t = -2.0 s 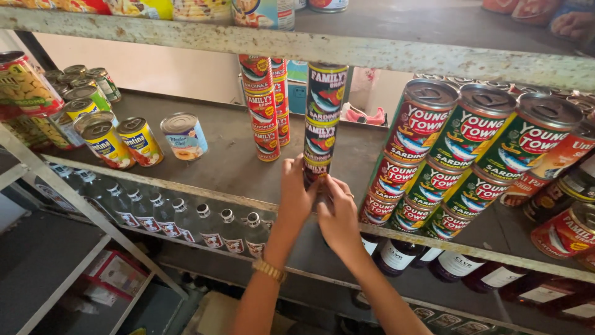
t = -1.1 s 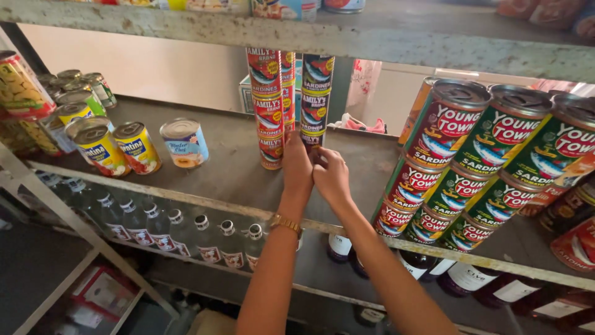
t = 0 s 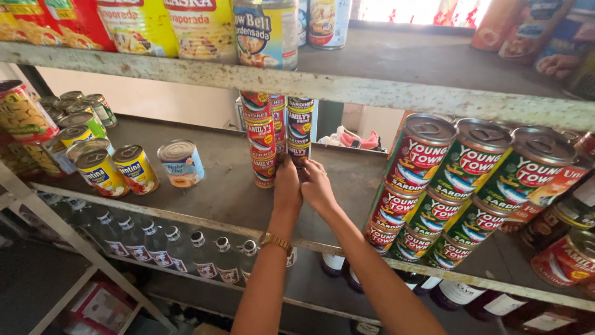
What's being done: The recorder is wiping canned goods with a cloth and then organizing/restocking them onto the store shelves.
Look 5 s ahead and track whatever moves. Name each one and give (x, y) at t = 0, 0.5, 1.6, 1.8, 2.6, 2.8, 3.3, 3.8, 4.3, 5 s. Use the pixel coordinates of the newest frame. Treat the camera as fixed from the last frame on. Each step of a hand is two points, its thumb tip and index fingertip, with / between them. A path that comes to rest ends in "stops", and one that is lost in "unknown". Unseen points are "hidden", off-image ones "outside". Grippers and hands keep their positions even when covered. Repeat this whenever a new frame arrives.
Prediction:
stack of red Young's Town sardine cans: (403, 189) (403, 189) (367, 154) (352, 145) (329, 119) (329, 123) (344, 129) stops
stack of green Young's Town sardine cans: (446, 195) (446, 195) (446, 195) (446, 195) (446, 195) (446, 195) (446, 195) (438, 189) (416, 177) (365, 129)
left hand: (298, 166)/(291, 160) (356, 239)/(349, 215) (354, 206)/(342, 182) (346, 193)/(335, 174) (323, 159)/(317, 152) (322, 158)/(317, 151) (356, 203)/(355, 189) (418, 249)/(399, 222) (395, 230)/(379, 202) (357, 170)/(346, 154)
right hand: (307, 179)/(304, 159) (375, 284)/(374, 242) (362, 230)/(359, 204) (352, 208)/(352, 187) (335, 174)/(332, 157) (334, 174)/(331, 157) (371, 233)/(361, 200) (421, 285)/(424, 246) (403, 261)/(403, 226) (364, 180)/(363, 168)

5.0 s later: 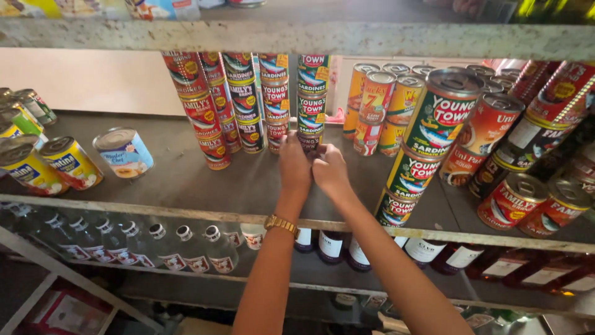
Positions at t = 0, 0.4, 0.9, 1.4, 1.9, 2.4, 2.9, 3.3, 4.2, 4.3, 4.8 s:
stack of green Young's Town sardine cans: (422, 154) (422, 154) (422, 154) (422, 154) (422, 154) (422, 154) (422, 154) (408, 161) (345, 121) (341, 118) (327, 109)
left hand: (311, 150)/(299, 135) (307, 142)/(296, 131) (302, 139)/(291, 133) (283, 142)/(261, 127) (279, 136)/(266, 130) (275, 137)/(258, 128) (375, 223)/(358, 203) (391, 222)/(381, 200) (336, 164)/(332, 155) (335, 158)/(327, 151) (322, 143)/(318, 140)
right hand: (319, 159)/(318, 148) (312, 152)/(306, 133) (310, 152)/(304, 127) (307, 146)/(317, 124) (310, 144)/(317, 127) (308, 148)/(315, 128) (404, 235)/(409, 221) (398, 226)/(402, 207) (346, 169)/(350, 157) (343, 163)/(348, 153) (332, 145)/(338, 140)

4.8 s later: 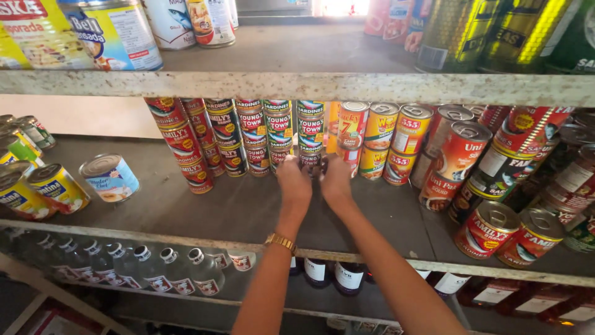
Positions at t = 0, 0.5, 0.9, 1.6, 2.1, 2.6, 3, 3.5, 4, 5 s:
stack of green Young's Town sardine cans: (311, 133) (308, 134) (306, 161) stops
beige cloth: outside outside outside outside outside outside outside (579, 266) (536, 255) outside
red Family's sardine can: (532, 239) (532, 239) (532, 239) (532, 239) (532, 239) (532, 239) (532, 239) (532, 239) (514, 232) outside
left hand: (306, 166)/(302, 163) (306, 170)/(305, 167) (376, 234)/(373, 227) outside outside outside outside (473, 264)/(461, 247) (518, 270)/(495, 230) outside
right hand: (317, 167)/(323, 162) (315, 168)/(319, 161) (381, 249)/(380, 231) outside outside outside outside (577, 264)/(584, 229) (534, 260)/(527, 228) outside

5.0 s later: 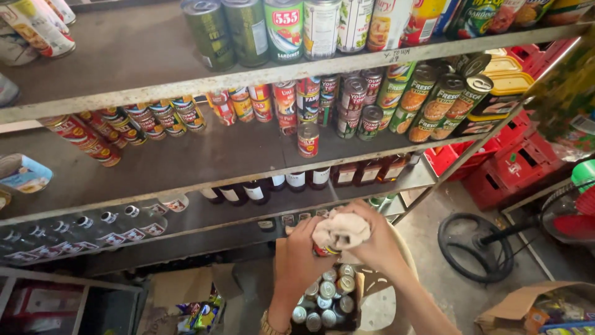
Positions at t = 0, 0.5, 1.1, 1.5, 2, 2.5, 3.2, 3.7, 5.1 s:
beige cloth: (342, 231) (348, 241) (337, 241) (338, 244) (365, 236) (335, 251) (329, 247) (328, 247) (321, 242)
red Family's sardine can: (323, 245) (323, 243) (322, 252) (320, 255) (300, 238) (302, 235) (301, 235) (306, 239) hidden
left hand: (338, 255)/(326, 224) (333, 258)/(325, 229) (333, 262)/(325, 237) (335, 265)/(319, 234) (282, 225)/(302, 224) (300, 239)/(291, 226) (279, 231)/(293, 229) (286, 231)/(309, 226) (305, 247)/(307, 233)
right hand: (335, 246)/(337, 220) (336, 252)/(340, 236) (323, 249)/(334, 234) (328, 251)/(330, 235) (374, 227)/(371, 214) (327, 256)/(340, 241) (325, 261)/(327, 239) (322, 267)/(314, 244) (320, 246)/(326, 222)

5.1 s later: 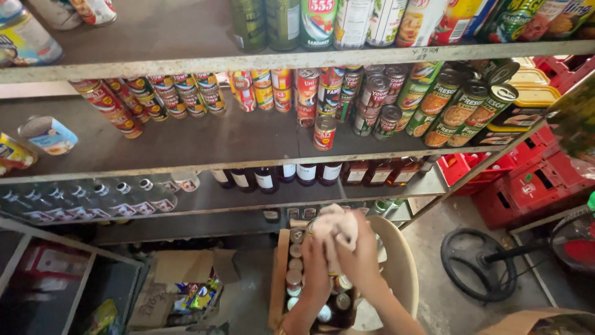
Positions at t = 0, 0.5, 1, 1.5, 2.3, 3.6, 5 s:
beige cloth: (333, 230) (331, 231) (327, 234) (335, 230) (332, 231) (344, 234) (349, 236)
red Family's sardine can: hidden hidden (315, 222) (318, 235) (319, 223) (327, 246) (334, 249)
left hand: (315, 235)/(318, 223) (319, 231)/(314, 222) (296, 218)/(311, 212) (302, 222)/(312, 216) (302, 218)/(322, 219) (346, 256)/(338, 229) (343, 263)/(330, 231)
right hand: (332, 233)/(339, 211) (327, 233)/(333, 210) (317, 235)/(326, 206) (328, 228)/(327, 222) (330, 236)/(336, 206) (334, 239)/(334, 211) (340, 242)/(339, 220)

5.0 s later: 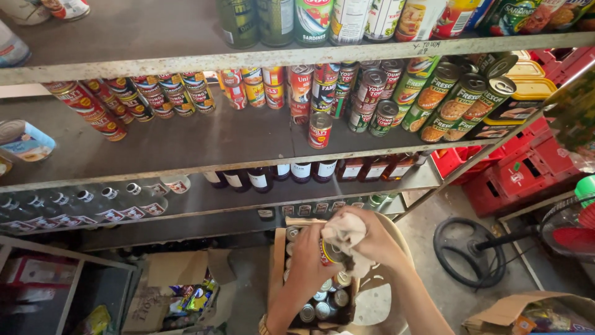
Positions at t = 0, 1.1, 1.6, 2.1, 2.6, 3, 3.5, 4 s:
beige cloth: (346, 235) (314, 244) (316, 248) (333, 257) (317, 238) (336, 222) (330, 236) (335, 225)
red Family's sardine can: (332, 249) (300, 227) (303, 228) (307, 232) (312, 235) (317, 238) (316, 228) (314, 218)
left hand: (341, 263)/(326, 231) (318, 242)/(293, 215) (326, 251)/(298, 219) (287, 217)/(315, 218) (309, 233)/(308, 216) (288, 223)/(305, 217) (310, 230)/(321, 225) (308, 210)/(310, 200)
right hand: (338, 242)/(335, 220) (311, 247)/(321, 233) (312, 252)/(318, 241) (327, 259)/(325, 245) (309, 262)/(305, 218) (334, 218)/(336, 202) (329, 224)/(328, 213) (342, 218)/(336, 195)

